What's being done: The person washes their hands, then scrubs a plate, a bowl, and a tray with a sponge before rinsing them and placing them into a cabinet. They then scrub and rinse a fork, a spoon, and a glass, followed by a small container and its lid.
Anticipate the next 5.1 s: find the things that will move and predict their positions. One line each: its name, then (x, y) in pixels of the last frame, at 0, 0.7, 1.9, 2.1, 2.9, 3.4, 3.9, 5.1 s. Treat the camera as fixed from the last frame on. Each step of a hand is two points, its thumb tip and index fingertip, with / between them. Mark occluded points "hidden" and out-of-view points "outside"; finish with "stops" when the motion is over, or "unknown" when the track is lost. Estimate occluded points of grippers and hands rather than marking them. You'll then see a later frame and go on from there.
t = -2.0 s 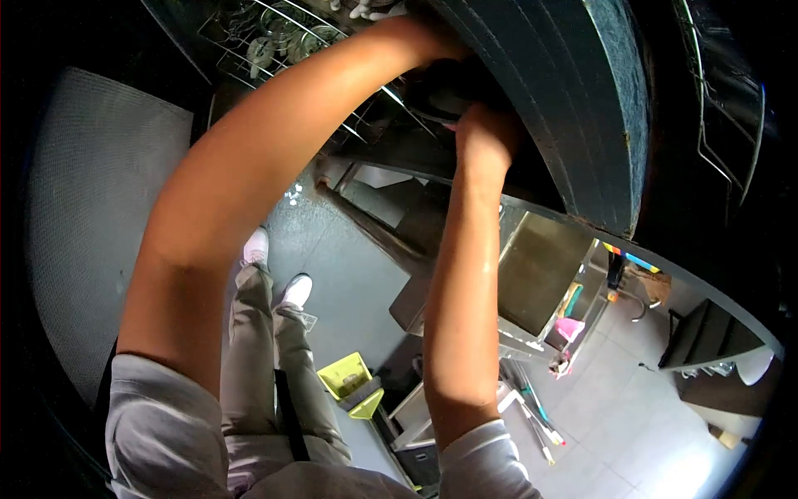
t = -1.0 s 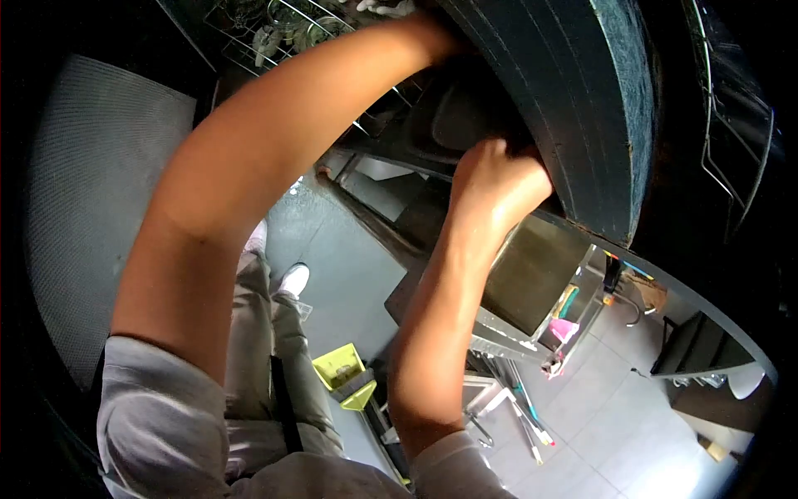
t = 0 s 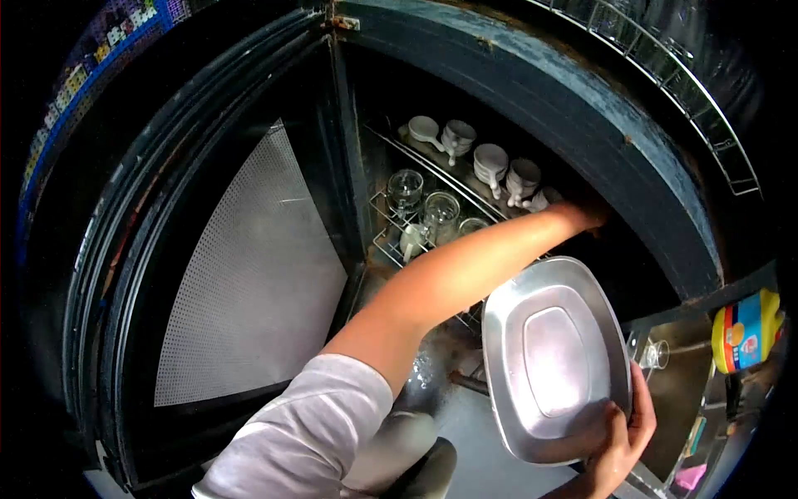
oval metal tray: (556, 359) (565, 394) (542, 413) (483, 418) (424, 356) (425, 331) (454, 343) (550, 315)
left hand: (619, 199)/(616, 195) (618, 205)/(613, 206) (517, 266)/(535, 252) (389, 299)/(401, 289) (396, 354)/(399, 336) (381, 314)/(391, 293) (370, 305)/(399, 305) (495, 334)/(501, 309)
right hand: (618, 412)/(632, 365) (606, 438)/(628, 395) (587, 449)/(610, 415) (524, 460)/(543, 431) (456, 386)/(470, 360) (447, 392)/(452, 367) (484, 401)/(488, 371) (556, 378)/(593, 343)

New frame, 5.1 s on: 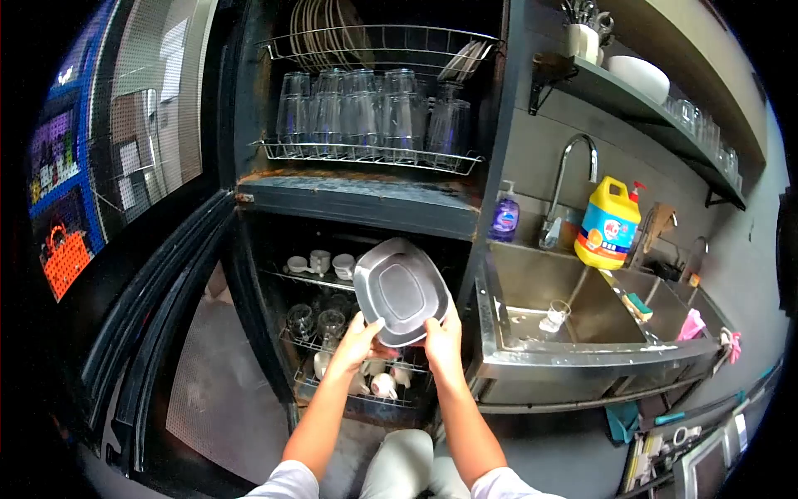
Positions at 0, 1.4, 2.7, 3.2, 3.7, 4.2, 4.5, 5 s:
oval metal tray: (400, 291) (434, 275) (421, 268) (423, 277) hidden hidden hidden hidden
black cabinet door with mesh window: (218, 380) (218, 380) (218, 380) (218, 380) (218, 380) (218, 380) (218, 380) (323, 371)
left hand: (382, 319)/(380, 313) (414, 296)/(415, 287) (406, 281)/(414, 276) (398, 281)/(401, 273) (354, 394)/(354, 383) outside outside/(175, 493) (374, 471)/(353, 473)
right hand: (429, 317)/(433, 288) (448, 293)/(476, 267) (426, 272)/(443, 252) (422, 290)/(443, 264) (423, 417)/(420, 397) (621, 484)/(613, 484) (663, 469)/(655, 471) (681, 337)/(677, 343)

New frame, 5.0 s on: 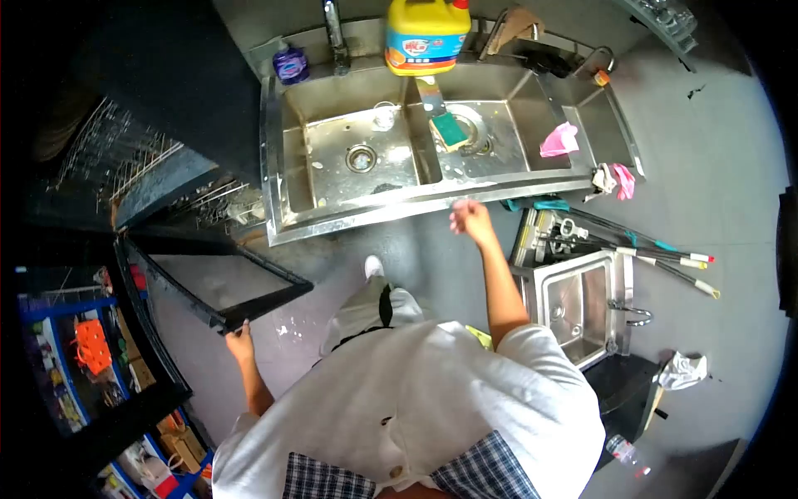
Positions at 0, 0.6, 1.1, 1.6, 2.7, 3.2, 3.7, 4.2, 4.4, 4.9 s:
black cabinet door with mesh window: (214, 277) (189, 217) (213, 265) (220, 278) (214, 274) stops
green and yellow sponge: (449, 131) (449, 131) (448, 129) (439, 121) (459, 143) (493, 141) (404, 94) (376, 85) (366, 82) (370, 80)
left hand: (247, 323)/(243, 326) (256, 217)/(246, 211) (256, 265)/(241, 281) (239, 329)/(231, 337) (393, 171)/(395, 168) (413, 143)/(414, 137) (357, 108)/(358, 108) (338, 101)/(348, 98) (342, 100)/(351, 101) (355, 111)/(355, 108)
right hand: (458, 206)/(455, 207) (462, 122)/(458, 121) (450, 117)/(456, 105) (437, 129)/(450, 108) (457, 136)/(462, 136) (475, 125)/(475, 126) (382, 86)/(379, 82) (344, 65)/(343, 60) (353, 67)/(352, 62) (350, 70)/(352, 66)

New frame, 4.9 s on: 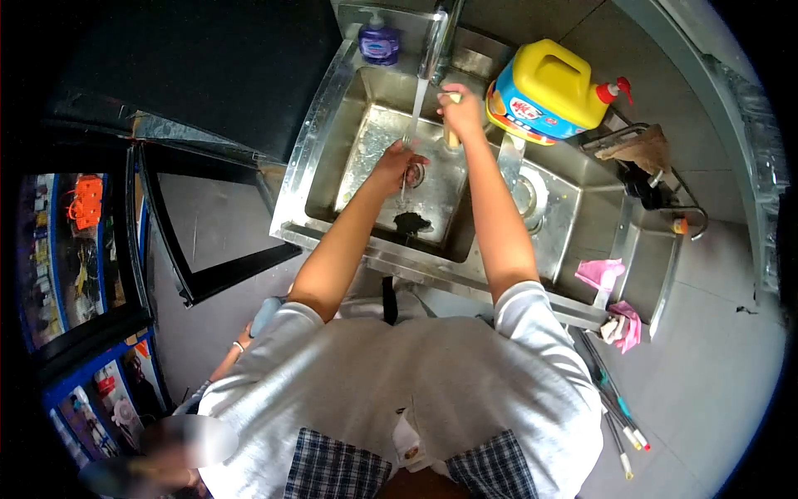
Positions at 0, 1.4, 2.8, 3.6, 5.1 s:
green and yellow sponge: (453, 120) (449, 155) (465, 201) (494, 166) (470, 177)
metal fork: (405, 172) (410, 178) (474, 185) (432, 171) (456, 201)
left hand: (416, 150)/(419, 144) (413, 163)/(416, 166) (464, 194)/(471, 194) (424, 180)/(421, 193) (457, 195)/(437, 213)
right hand: (437, 97)/(442, 92) (470, 136)/(452, 136) (476, 196)/(469, 190) (504, 164)/(511, 161) (487, 158)/(472, 160)

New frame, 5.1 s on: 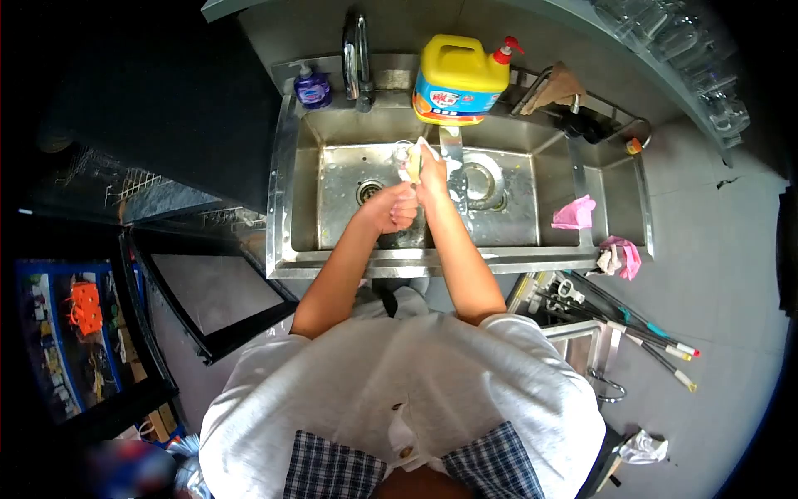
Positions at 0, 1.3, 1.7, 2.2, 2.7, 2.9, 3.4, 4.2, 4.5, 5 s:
green and yellow sponge: (415, 162) (418, 157) (411, 166) (419, 154) (392, 157) (398, 162) (391, 162) (373, 178) (379, 180) (385, 179)
metal fork: (409, 182) hidden (394, 160) (389, 169) (381, 168) (389, 167) (388, 165) (367, 151) (368, 153) (368, 170)
left hand: (409, 177)/(397, 197) (398, 174)/(403, 183) (384, 137)/(384, 141) (369, 149)/(370, 148) (373, 141)/(371, 140) (383, 141)/(381, 142) (383, 141)/(380, 140) (363, 132)/(360, 131) (368, 136)/(365, 138) (354, 142)/(367, 145)
right hand: (422, 142)/(411, 149) (416, 156)/(415, 146) (405, 173)/(402, 158) (419, 145)/(413, 142) (388, 157)/(387, 151) (399, 157)/(396, 150) (411, 144)/(393, 148) (377, 169)/(373, 167) (384, 172)/(384, 169) (385, 186)/(384, 179)

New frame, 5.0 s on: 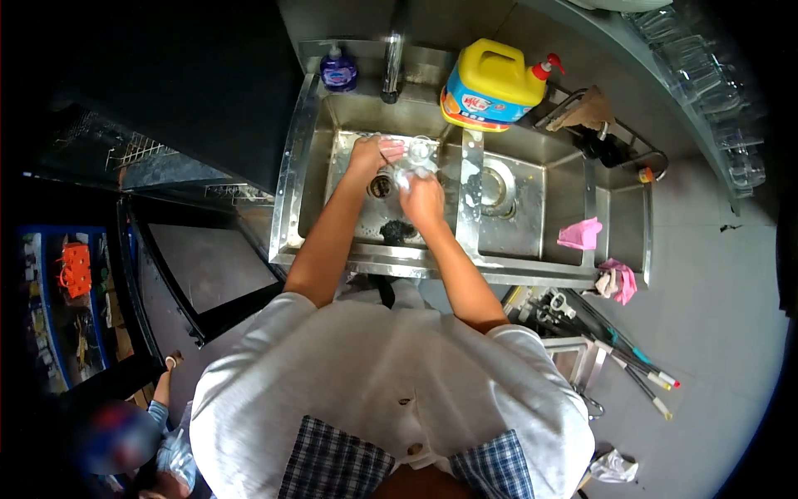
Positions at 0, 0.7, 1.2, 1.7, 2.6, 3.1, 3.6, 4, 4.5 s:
green and yellow sponge: (409, 178) (424, 164) (425, 159) (410, 156) (414, 191) (420, 185) (441, 189) (417, 194) (420, 193)
metal fork: (390, 166) (416, 183) (411, 174) (401, 162) (402, 169) (415, 161) (400, 153) (409, 153) (430, 149)
left hand: (380, 134)/(393, 140) (398, 144)/(421, 142) (409, 132)/(425, 129) (397, 117)/(415, 121) (388, 122)/(397, 129) (414, 136)/(423, 148) (400, 131)/(405, 124) (412, 139)/(423, 142) (422, 158)/(430, 159)
right hand: (408, 186)/(407, 179) (428, 165)/(426, 163) (418, 171)/(416, 155) (416, 151)/(408, 151) (413, 178)/(412, 175) (425, 172)/(416, 173) (446, 175)/(437, 173) (415, 173)/(411, 166) (419, 175)/(416, 169)

